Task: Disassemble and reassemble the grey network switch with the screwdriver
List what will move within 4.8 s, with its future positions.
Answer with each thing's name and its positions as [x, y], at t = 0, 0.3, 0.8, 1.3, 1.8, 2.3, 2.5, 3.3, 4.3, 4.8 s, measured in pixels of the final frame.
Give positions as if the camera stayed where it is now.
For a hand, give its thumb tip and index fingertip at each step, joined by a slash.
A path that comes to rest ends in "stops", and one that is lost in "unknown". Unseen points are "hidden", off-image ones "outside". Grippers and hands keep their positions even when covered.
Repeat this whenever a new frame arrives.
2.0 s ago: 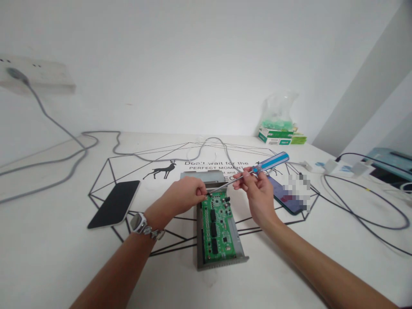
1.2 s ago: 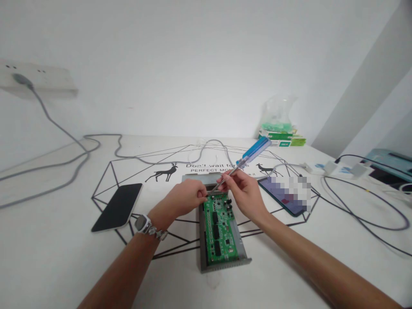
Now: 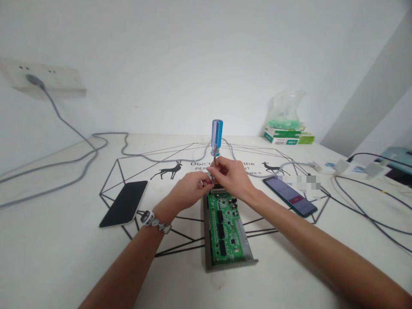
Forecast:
right hand: [209, 169]/[216, 175] [209, 170]/[212, 173] [211, 165]/[208, 167] [209, 169]/[215, 171] [210, 167]/[208, 167] [208, 167]/[213, 169] [209, 168]/[206, 167] [207, 167]/[215, 171] [208, 167]/[217, 170] [211, 168]/[208, 170]

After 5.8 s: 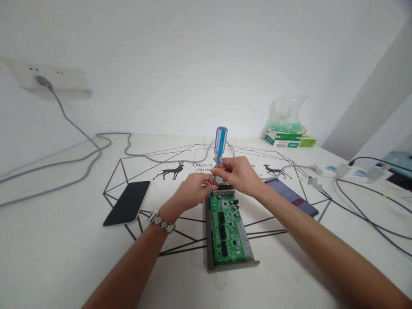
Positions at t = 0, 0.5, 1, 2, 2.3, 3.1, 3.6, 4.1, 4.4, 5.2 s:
blue-handled screwdriver: [218, 160] [218, 159] [217, 158] [217, 159] [218, 159] [222, 153] [220, 157] [218, 160] [221, 155] [255, 170]
left hand: [218, 187]/[215, 191] [217, 187]/[218, 190] [217, 187]/[218, 191] [216, 189]/[219, 191] [215, 189]/[218, 190] [206, 198]/[207, 195] [205, 187]/[204, 190] [205, 189]/[202, 193] [207, 187]/[205, 191] [218, 198]/[217, 198]
right hand: [213, 170]/[217, 178] [215, 164]/[216, 162] [217, 163]/[215, 162] [212, 163]/[225, 164] [212, 162]/[226, 164] [220, 152]/[227, 154] [217, 160]/[223, 162] [215, 163]/[222, 165] [217, 161]/[222, 161] [245, 174]/[244, 176]

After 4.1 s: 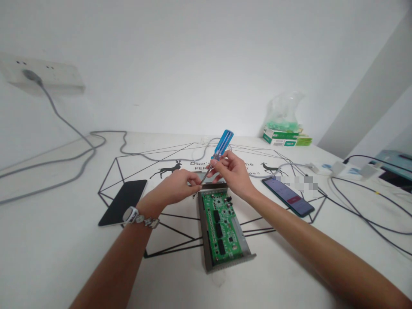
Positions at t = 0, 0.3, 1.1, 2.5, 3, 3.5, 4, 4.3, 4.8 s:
blue-handled screwdriver: [216, 158] [219, 154] [253, 168] [261, 172] [258, 172] [260, 172] [260, 171] [256, 166] [227, 152]
left hand: [202, 187]/[199, 192] [205, 185]/[203, 190] [216, 197]/[215, 197] [212, 204]/[212, 202] [214, 205]/[213, 202] [213, 206]/[213, 202] [213, 205]/[213, 202] [215, 200]/[214, 199] [225, 183]/[223, 186]
right hand: [213, 161]/[219, 163] [215, 159]/[220, 159] [243, 172]/[242, 174] [247, 174]/[248, 178] [241, 180]/[240, 181] [242, 178]/[242, 180] [243, 178]/[243, 179] [239, 174]/[238, 176] [221, 165]/[224, 169]

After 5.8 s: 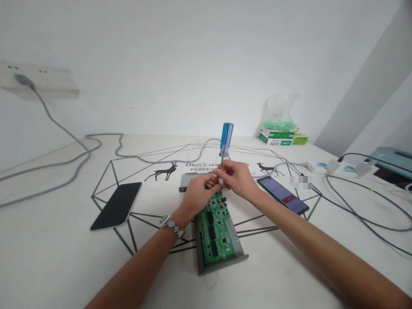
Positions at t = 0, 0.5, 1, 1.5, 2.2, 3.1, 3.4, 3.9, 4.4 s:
right hand: [214, 170]/[221, 176] [220, 166]/[215, 166] [216, 168]/[222, 170] [215, 169]/[222, 170] [215, 170]/[220, 172] [218, 169]/[214, 169] [216, 169]/[223, 171] [217, 170]/[214, 165] [216, 168]/[221, 169]

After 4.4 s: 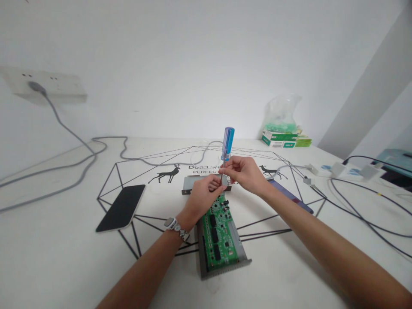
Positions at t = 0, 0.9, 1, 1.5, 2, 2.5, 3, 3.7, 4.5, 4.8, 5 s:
blue-handled screwdriver: [225, 160] [226, 160] hidden [224, 161] [228, 162] [222, 161] hidden hidden [250, 212] [254, 230] [254, 228]
left hand: [226, 187]/[223, 186] [223, 186]/[228, 187] [224, 186]/[228, 187] [223, 187]/[229, 188] [224, 187]/[228, 188] [223, 187]/[228, 188] [223, 187]/[228, 189] [224, 187]/[228, 187] [203, 184]/[208, 185] [204, 211]/[189, 221] [206, 215]/[191, 223]
right hand: [219, 170]/[223, 172] [218, 167]/[225, 169] [221, 164]/[225, 164] [224, 161]/[234, 166] [223, 161]/[233, 166] [223, 163]/[226, 164] [223, 163]/[226, 164] [220, 164]/[224, 164] [237, 184]/[246, 192] [239, 208]/[246, 214] [238, 209]/[245, 214]

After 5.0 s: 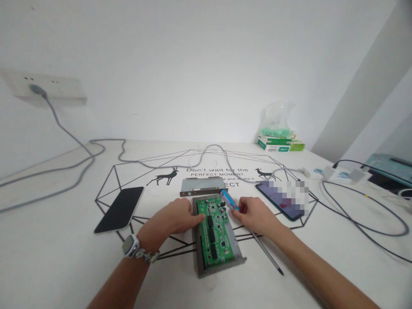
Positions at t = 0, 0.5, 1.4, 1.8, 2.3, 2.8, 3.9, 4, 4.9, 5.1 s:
blue-handled screwdriver: [247, 225] [245, 241] stops
network switch base with green circuit board: [216, 233] [216, 233] [208, 202] [201, 206] [198, 202] [198, 201] [197, 206] [197, 206] [207, 203] [208, 200]
grey metal switch cover: [203, 186] [199, 187] [249, 166] [218, 194] [218, 196] [215, 196] [211, 198] [211, 198] [207, 198] [210, 196]
left hand: [203, 216]/[189, 224] [202, 216]/[194, 221] [198, 182]/[194, 177] [191, 180]/[191, 176] [190, 179]/[190, 175] [188, 178]/[189, 175] [190, 180]/[191, 176] [189, 180]/[191, 176] [195, 178]/[196, 175] [196, 179]/[196, 175]
right hand: [234, 210]/[240, 215] [218, 188]/[221, 187] [262, 171]/[254, 173] [235, 190]/[230, 200] [233, 192]/[232, 203] [234, 191]/[232, 202] [228, 194]/[228, 203] [228, 195]/[229, 204] [223, 202]/[227, 204] [221, 205]/[223, 196]

